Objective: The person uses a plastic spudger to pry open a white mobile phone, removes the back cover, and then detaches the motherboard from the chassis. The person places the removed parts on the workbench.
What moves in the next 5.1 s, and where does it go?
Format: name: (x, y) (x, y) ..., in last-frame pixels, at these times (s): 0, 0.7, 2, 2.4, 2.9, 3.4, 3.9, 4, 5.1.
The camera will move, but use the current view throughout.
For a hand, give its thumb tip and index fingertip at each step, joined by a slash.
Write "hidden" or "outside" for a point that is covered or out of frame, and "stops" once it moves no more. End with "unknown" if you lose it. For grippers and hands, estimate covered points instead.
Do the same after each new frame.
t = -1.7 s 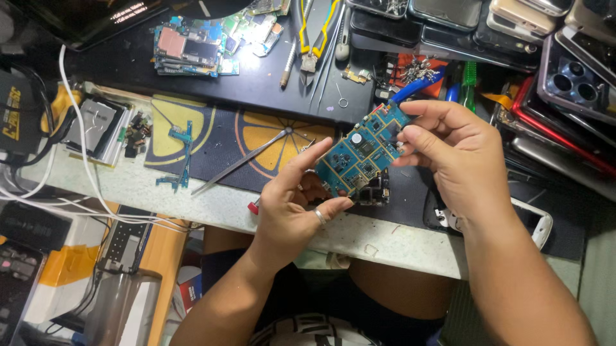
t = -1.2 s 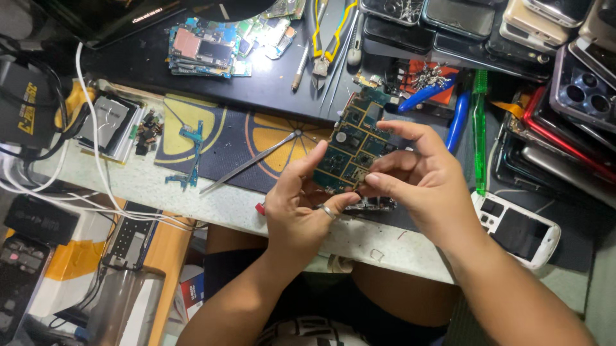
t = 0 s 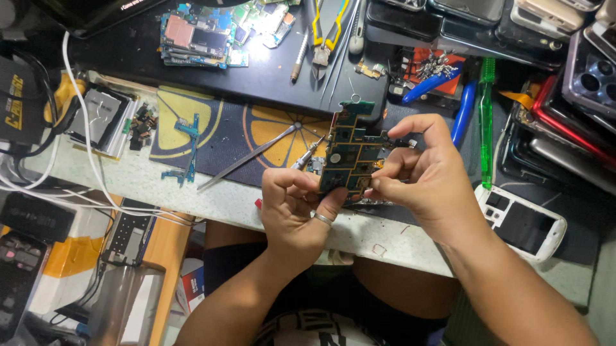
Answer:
blue-green phone motherboard: (350, 154) (324, 146) (303, 136) (303, 135) (289, 141) (287, 140) (285, 140) (286, 141) (362, 165)
small black flex cable module: (400, 143) (380, 164) (380, 163) (381, 163) (392, 146) stops
left hand: (341, 196)/(309, 180) (325, 187)/(319, 180) (340, 188)/(314, 146) (341, 188)/(315, 145) (332, 192)/(303, 154) (327, 187)/(302, 152) (324, 188)/(299, 153) (323, 189)/(300, 152) (321, 178)/(280, 150)
right hand: (374, 180)/(396, 134) (392, 160)/(410, 118) (393, 165)/(406, 124) (390, 165)/(405, 123) (423, 152)/(415, 141) (453, 120)/(452, 106) (433, 114)/(423, 102) (445, 112)/(432, 100) (424, 142)/(402, 136)

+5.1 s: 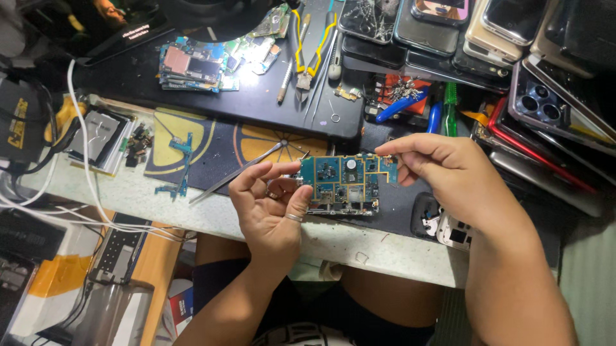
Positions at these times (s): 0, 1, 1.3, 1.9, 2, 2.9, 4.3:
blue-green phone motherboard: (346, 180) (366, 219) (359, 231) (373, 210) (371, 209) (375, 190) (347, 180)
left hand: (308, 192)/(268, 166) (343, 196)/(340, 178) (352, 197)/(351, 182) (160, 149)/(151, 149) (151, 146)/(145, 145) (366, 240)/(347, 213) (318, 202)/(290, 164)
right hand: (403, 157)/(382, 152) (373, 178)/(371, 137) (366, 191)/(362, 141) (391, 161)/(398, 126) (389, 161)/(394, 126) (397, 144)/(401, 116) (394, 149)/(386, 150)

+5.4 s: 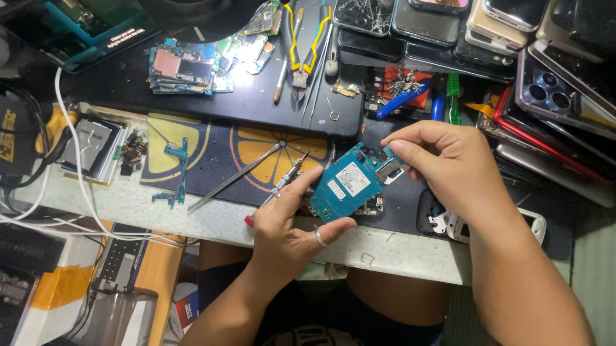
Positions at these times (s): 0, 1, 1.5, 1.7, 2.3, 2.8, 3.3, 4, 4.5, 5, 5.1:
blue-green phone motherboard: (352, 180) (350, 182) (332, 197) (337, 188) (204, 61) (194, 60) stops
phone chassis with black screen: (368, 206) (368, 206) (368, 206) (368, 206) (368, 206) (368, 206) (368, 206) (328, 190) (336, 197) stops
left hand: (353, 225)/(317, 167) (327, 216)/(318, 199) (313, 237)/(301, 204) (318, 234)/(309, 195) (214, 95)/(193, 77) (255, 146)/(249, 145) (316, 212)/(305, 206) (328, 227)/(307, 214) stops
right hand: (394, 145)/(386, 143) (404, 151)/(395, 143) (391, 181)/(381, 153) (393, 162)/(383, 138) (429, 153)/(413, 158) (415, 135)/(399, 141) (410, 143)/(407, 164) (355, 193)/(351, 175) (360, 177)/(362, 177) (371, 188)/(370, 175) (369, 193)/(369, 179)

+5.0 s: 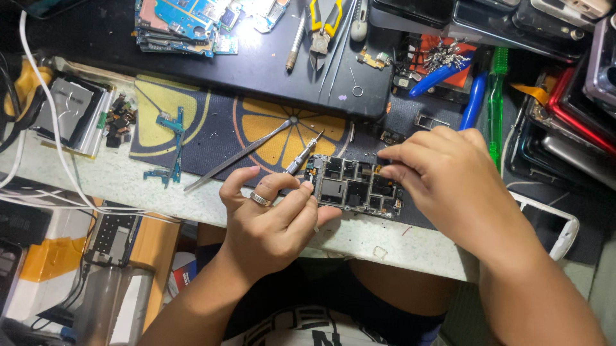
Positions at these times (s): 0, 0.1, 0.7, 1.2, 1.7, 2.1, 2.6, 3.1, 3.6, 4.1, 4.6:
phone chassis with black screen: (354, 186) (353, 186) (374, 193) (364, 164) (363, 164) (360, 177) (366, 176) (368, 177) (362, 179) (360, 178) (348, 187)
left hand: (333, 208)/(311, 201) (332, 209)/(310, 199) (331, 208)/(332, 195) (331, 183)/(349, 182) (338, 196)/(339, 184) (332, 211)/(334, 196) (310, 216)/(293, 211) (303, 213)/(288, 210) (309, 211)/(295, 214) (316, 208)/(306, 209) (334, 209)/(322, 185)
right hand: (385, 173)/(385, 159) (382, 178)/(383, 162) (406, 146)/(387, 161) (398, 147)/(390, 145) (401, 146)/(390, 146) (391, 176)/(374, 146) (400, 167)/(383, 148) (406, 156)/(383, 147) (401, 150)/(374, 140) (393, 159)/(373, 143) (377, 172)/(363, 137)

